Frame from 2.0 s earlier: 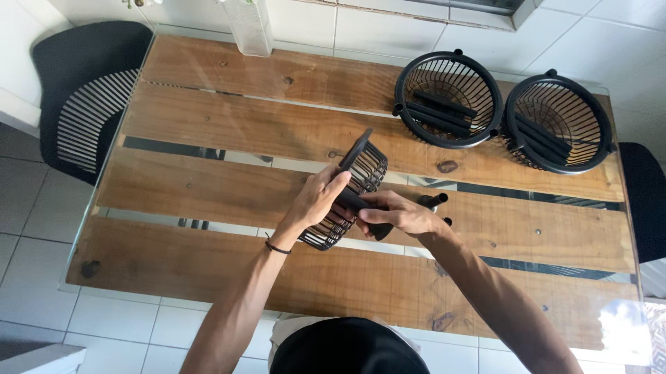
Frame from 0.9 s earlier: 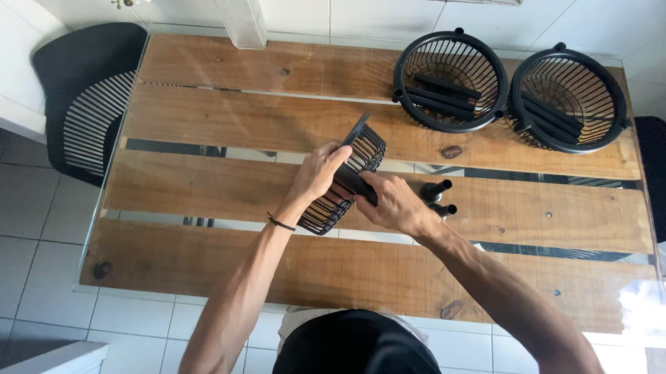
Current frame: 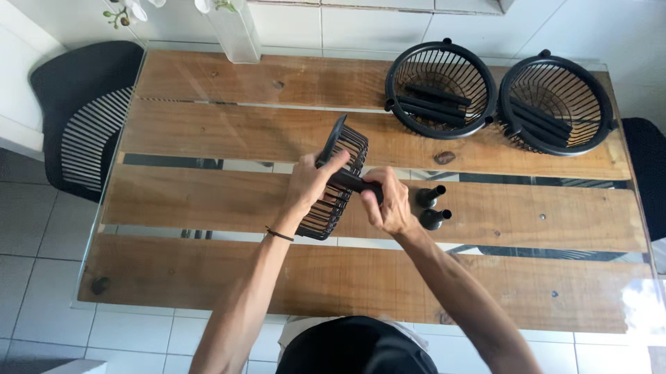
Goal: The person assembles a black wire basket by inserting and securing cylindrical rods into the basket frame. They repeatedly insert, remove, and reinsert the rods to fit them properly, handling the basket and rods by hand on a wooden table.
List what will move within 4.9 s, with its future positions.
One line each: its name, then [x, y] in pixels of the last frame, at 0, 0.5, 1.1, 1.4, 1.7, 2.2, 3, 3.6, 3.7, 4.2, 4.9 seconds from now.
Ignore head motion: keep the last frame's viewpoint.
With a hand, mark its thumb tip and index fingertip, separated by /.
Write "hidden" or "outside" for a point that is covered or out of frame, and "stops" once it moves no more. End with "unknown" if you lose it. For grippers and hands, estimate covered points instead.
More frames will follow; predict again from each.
black wire basket: [334, 179] [331, 170] [329, 162] [332, 164] [337, 163] [333, 168] [370, 158] [379, 159] [379, 157] [373, 164] [360, 173]
short black rod with rounded foot: [360, 186] [356, 170] [357, 165] [361, 171] [361, 170] [384, 173] [477, 198] [460, 195] [455, 195] stops
left hand: [339, 147]/[338, 167] [329, 135]/[332, 154] [323, 134]/[329, 149] [330, 140]/[332, 146] [329, 144]/[330, 153] [330, 140]/[335, 149] [380, 166]/[373, 172] [396, 185]/[386, 185] [397, 187]/[385, 191] [404, 209]/[387, 203] [409, 221]/[415, 208]
right hand: [363, 187]/[368, 174] [376, 157]/[366, 163] [380, 139]/[358, 161] [381, 139]/[364, 160] [383, 154]/[369, 166] [400, 169]/[394, 164] [458, 209]/[474, 194] [451, 205]/[460, 192] [448, 205]/[456, 191] [467, 207]/[476, 193] [397, 225]/[409, 210]

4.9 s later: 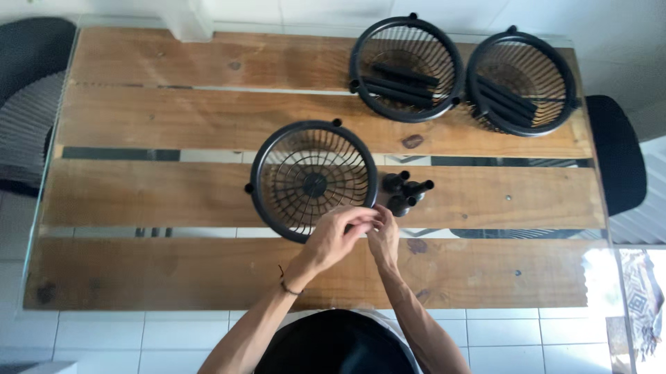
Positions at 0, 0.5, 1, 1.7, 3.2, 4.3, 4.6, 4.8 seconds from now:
black wire basket: [313, 181] [299, 167] [299, 167] [310, 178] [296, 128] [302, 61] stops
short black rod with rounded foot: [416, 190] [416, 190] [410, 193] [379, 165] [314, 71] stops
short black rod with rounded foot: [394, 182] [394, 182] [390, 185] [365, 151] [292, 61] stops
short black rod with rounded foot: [401, 205] [401, 205] [392, 208] [369, 188] [294, 96] stops
left hand: [370, 226]/[376, 211] [394, 294]/[418, 262] [386, 316]/[410, 276] [313, 213]/[303, 194] [295, 190]/[281, 172] [329, 156]/[318, 114] [384, 166]/[387, 124] [430, 172]/[443, 130]
right hand: [364, 222]/[376, 207] [364, 218]/[376, 202] [390, 193]/[405, 170] [372, 170]/[383, 154] [335, 199]/[327, 171] [345, 161]/[352, 129] [402, 163]/[420, 132] [457, 164]/[481, 136]

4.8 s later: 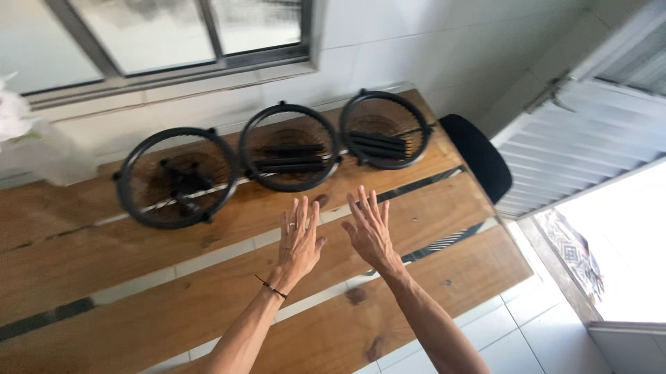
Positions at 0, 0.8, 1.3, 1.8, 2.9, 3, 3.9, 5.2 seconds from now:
black wire basket: [177, 178] [177, 178] [177, 178] [161, 200] [247, 152] [269, 153] [289, 164] [391, 140]
black wire basket holding rods: [289, 148] [289, 148] [289, 148] [289, 148] [289, 148] [289, 148] [293, 167] [391, 146]
left hand: [324, 240]/[315, 202] [333, 243]/[319, 206] [226, 278]/[187, 252] [167, 251]/[129, 253] [226, 198]/[217, 199] [248, 193]/[239, 195] [254, 189]/[244, 181] [355, 147]/[343, 141]
right hand: [343, 225]/[350, 195] [353, 226]/[357, 196] [235, 265]/[225, 232] [210, 242]/[231, 213] [289, 194]/[301, 182] [309, 192]/[320, 179] [339, 178]/[337, 174] [436, 164]/[430, 161]

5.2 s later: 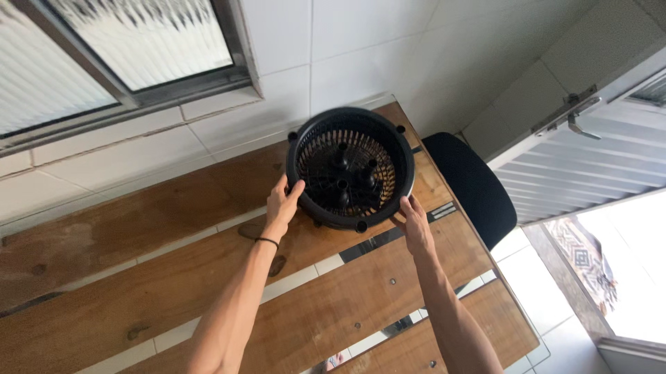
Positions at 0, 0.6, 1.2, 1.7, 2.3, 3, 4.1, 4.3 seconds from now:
black wire basket: [350, 167] [350, 222] [198, 257] [162, 351] [145, 362] stops
black wire basket holding rods: [349, 177] [348, 227] [308, 247] stops
black wire basket holding rods: [352, 183] [347, 234] [306, 254] stops
short black rod with rounded foot: [367, 175] [367, 175] [367, 175] [367, 175] [367, 175] [283, 283] [255, 366] [255, 366]
short black rod with rounded foot: [340, 158] [340, 158] [340, 158] [340, 158] [340, 158] [247, 297] outside outside
short black rod with rounded foot: [341, 195] [341, 195] [341, 195] [341, 195] [341, 195] [341, 195] outside outside
left hand: [303, 181]/[292, 170] [303, 233]/[290, 219] [128, 308]/[131, 294] outside outside [218, 337]/[215, 320] outside/[157, 373] outside
right hand: [404, 197]/[399, 188] [406, 255]/[413, 238] [293, 286]/[300, 251] [232, 368]/[241, 337] outside/[179, 337] [250, 327]/[252, 308] outside outside/[202, 373]

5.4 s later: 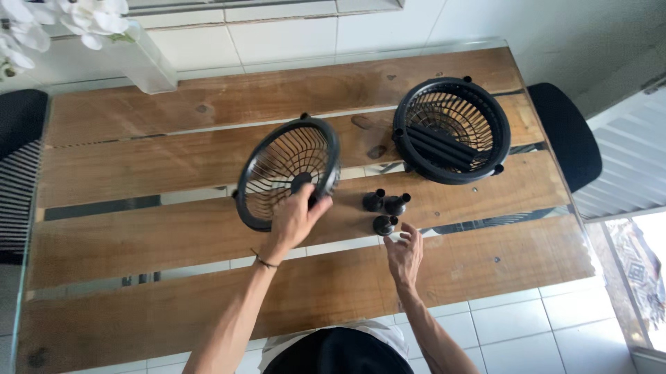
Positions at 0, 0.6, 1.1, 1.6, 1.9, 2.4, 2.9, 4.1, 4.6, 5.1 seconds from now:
black wire basket: [288, 173] [283, 187] [288, 198] [298, 190] [296, 192] [280, 174] [293, 184] [292, 183] [288, 169] [298, 183]
short black rod with rounded foot: [385, 224] [380, 227] [330, 215] [324, 230] [336, 212] [317, 239] [334, 209] [317, 213] [319, 208] [314, 191]
left hand: [327, 203]/[314, 196] [276, 171]/[286, 171] [294, 191]/[268, 163] [265, 185]/[278, 161] [263, 180]/[284, 170] [261, 188]/[266, 161] [260, 186]/[276, 171] [281, 190]/[285, 186] [267, 163]/[286, 184] [283, 157]/[290, 165]
right hand: [386, 239]/[403, 226] [378, 230]/[389, 220] [335, 222]/[363, 174] [330, 236]/[341, 196] [343, 223]/[320, 189] [337, 242]/[292, 191] [334, 220]/[326, 195] [314, 224]/[310, 197] [310, 221]/[306, 195] [327, 202]/[317, 179]

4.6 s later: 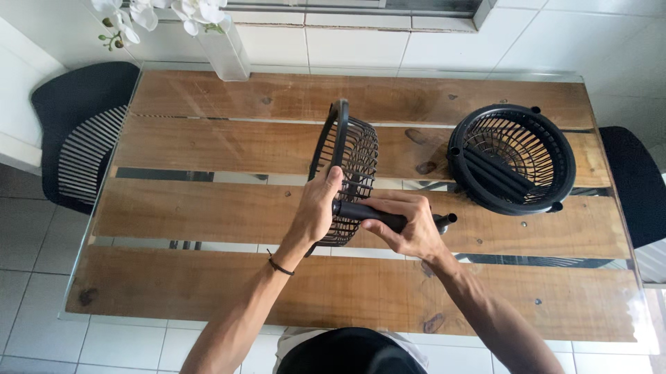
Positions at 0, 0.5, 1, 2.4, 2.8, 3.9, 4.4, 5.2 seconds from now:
black wire basket: [343, 175] [349, 189] [362, 196] [363, 163] [350, 163] [350, 186] [342, 189] [333, 198]
short black rod with rounded foot: [373, 215] [372, 198] [387, 198] [383, 205] [374, 214] [357, 249] [335, 252] [334, 261]
left hand: [333, 165]/[343, 188] [344, 162]/[350, 170] [355, 162]/[352, 178] [353, 174]/[351, 179] [343, 195]/[337, 195] [353, 196]/[353, 174] [356, 223]/[355, 202] [347, 189]/[352, 196]
right hand: [363, 226]/[362, 201] [382, 211]/[378, 187] [416, 212]/[400, 199] [415, 212]/[396, 205] [386, 223]/[386, 197] [363, 262]/[362, 241] [366, 228]/[381, 199] [407, 217]/[416, 194]

